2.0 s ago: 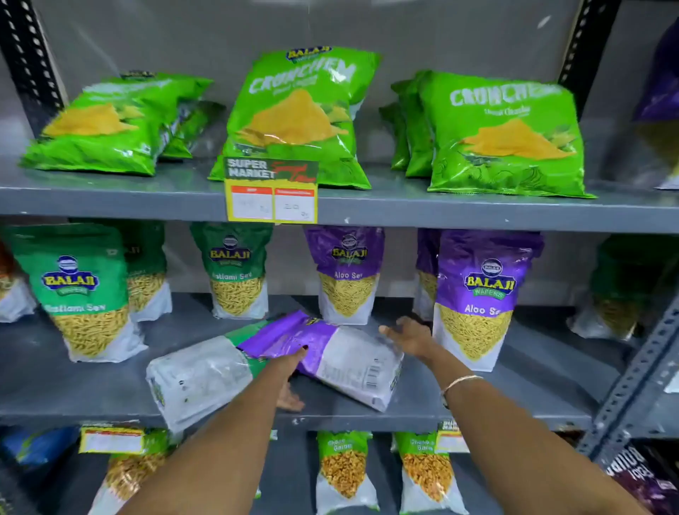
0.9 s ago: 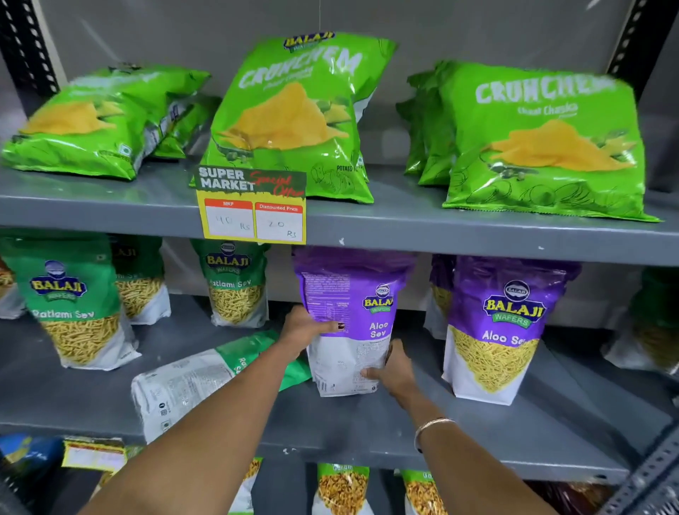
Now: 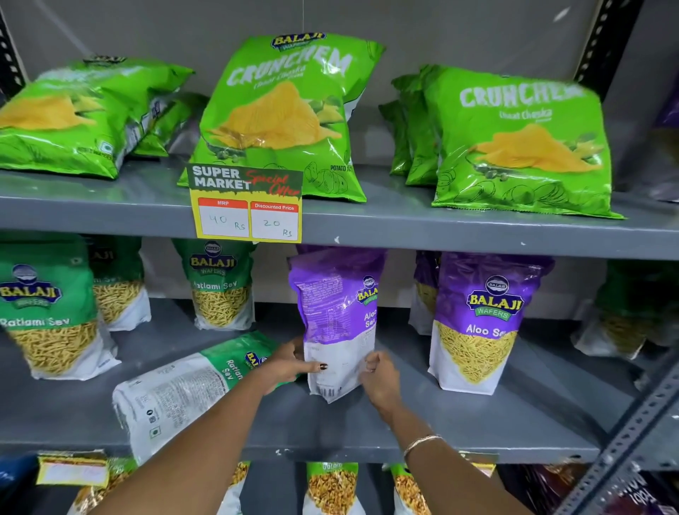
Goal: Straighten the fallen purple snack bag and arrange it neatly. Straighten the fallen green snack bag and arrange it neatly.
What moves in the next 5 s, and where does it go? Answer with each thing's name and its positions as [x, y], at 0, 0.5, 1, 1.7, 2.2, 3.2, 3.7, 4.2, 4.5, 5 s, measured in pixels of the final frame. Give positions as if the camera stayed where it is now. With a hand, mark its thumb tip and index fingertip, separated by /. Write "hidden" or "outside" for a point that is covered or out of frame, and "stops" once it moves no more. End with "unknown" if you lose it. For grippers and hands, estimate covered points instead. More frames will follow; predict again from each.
green Ratlami Sev snack bag: [193, 393] [193, 393] [193, 393] [193, 393] [193, 393] [162, 391] [171, 313] [185, 312] [172, 313] [169, 321]
left hand: [324, 368]/[320, 349] [323, 335]/[325, 342] [335, 353]/[336, 327] [322, 360]/[313, 334] [335, 360]/[317, 335] [161, 381]/[150, 387] [164, 355]/[168, 325] [171, 362]/[166, 331] [159, 343]/[165, 326] [160, 328]/[173, 336]
right hand: [362, 374]/[363, 363] [306, 385]/[353, 353] [346, 354]/[368, 339] [368, 368]/[366, 351] [355, 365]/[360, 335] [236, 368]/[228, 371] [212, 309]/[230, 293] [204, 347]/[253, 330] [181, 371]/[208, 365] [131, 375]/[202, 343]

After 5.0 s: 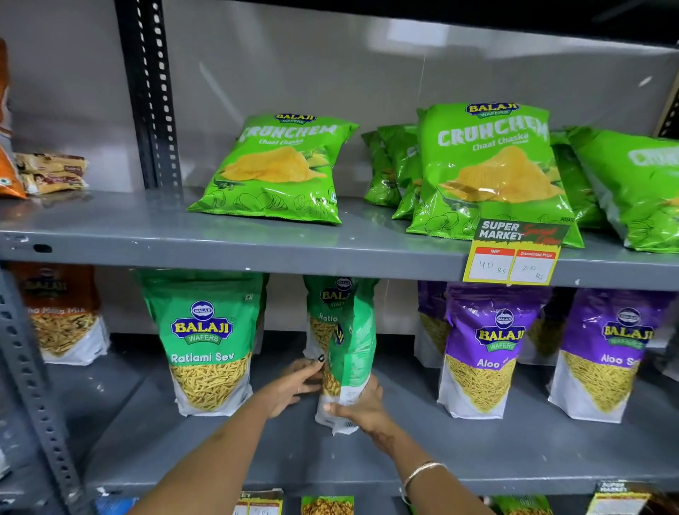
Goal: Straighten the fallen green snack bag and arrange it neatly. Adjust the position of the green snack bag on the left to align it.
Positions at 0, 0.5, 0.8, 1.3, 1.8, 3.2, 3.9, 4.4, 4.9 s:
green Ratlami Sev snack bag: [348, 356] [352, 361] [357, 356] [353, 350] [353, 346] [353, 346] [353, 346] [350, 351] [354, 379]
green Ratlami Sev snack bag: [206, 341] [206, 341] [206, 341] [206, 341] [206, 341] [187, 382] [168, 387] stops
left hand: [323, 362]/[326, 370] [339, 380]/[332, 348] [332, 384]/[328, 355] [336, 388]/[316, 360] [321, 403]/[299, 385] [152, 448]/[152, 421] [300, 423]/[290, 411] [333, 400]/[321, 391] [336, 436]/[317, 429]
right hand: [315, 411]/[349, 376] [338, 413]/[355, 384] [354, 402]/[370, 371] [357, 396]/[365, 362] [364, 407]/[372, 391] [186, 444]/[226, 401] [350, 403]/[380, 388] [359, 404]/[370, 380] [360, 437]/[383, 401]

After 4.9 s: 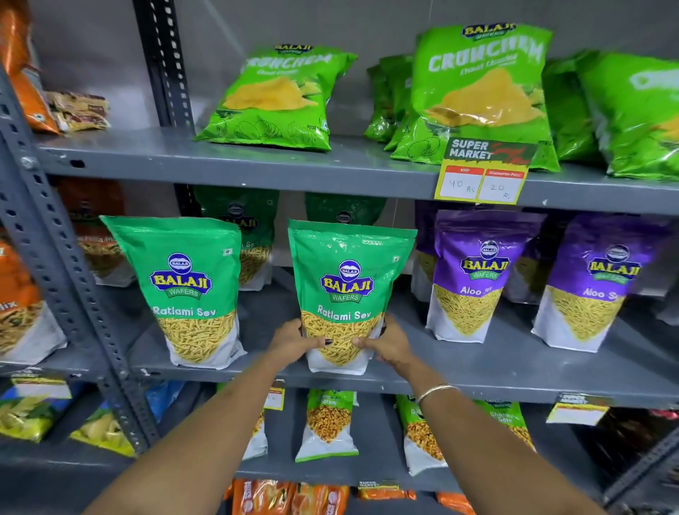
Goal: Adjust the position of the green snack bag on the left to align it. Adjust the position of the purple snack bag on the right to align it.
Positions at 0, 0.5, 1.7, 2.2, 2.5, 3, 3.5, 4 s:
purple Aloo Sev snack bag: [474, 277] [474, 277] [487, 290] [497, 310] stops
green Ratlami Sev snack bag: [346, 297] [344, 300] [327, 303] stops
purple Aloo Sev snack bag: [594, 284] [594, 284] [594, 284] [594, 284] [594, 284] [594, 284] [606, 293] [638, 316]
left hand: [327, 340]/[313, 335] [327, 346]/[309, 332] [471, 333]/[465, 311] [497, 352]/[457, 330] [496, 352]/[436, 313] [603, 326]/[580, 289] [592, 331]/[587, 320] [632, 358]/[610, 356]
right hand: [349, 342]/[373, 319] [348, 344]/[373, 321] [491, 331]/[488, 308] [503, 350]/[495, 326] [515, 350]/[516, 328] [611, 324]/[635, 315] [621, 332]/[613, 315] [657, 361]/[646, 339]

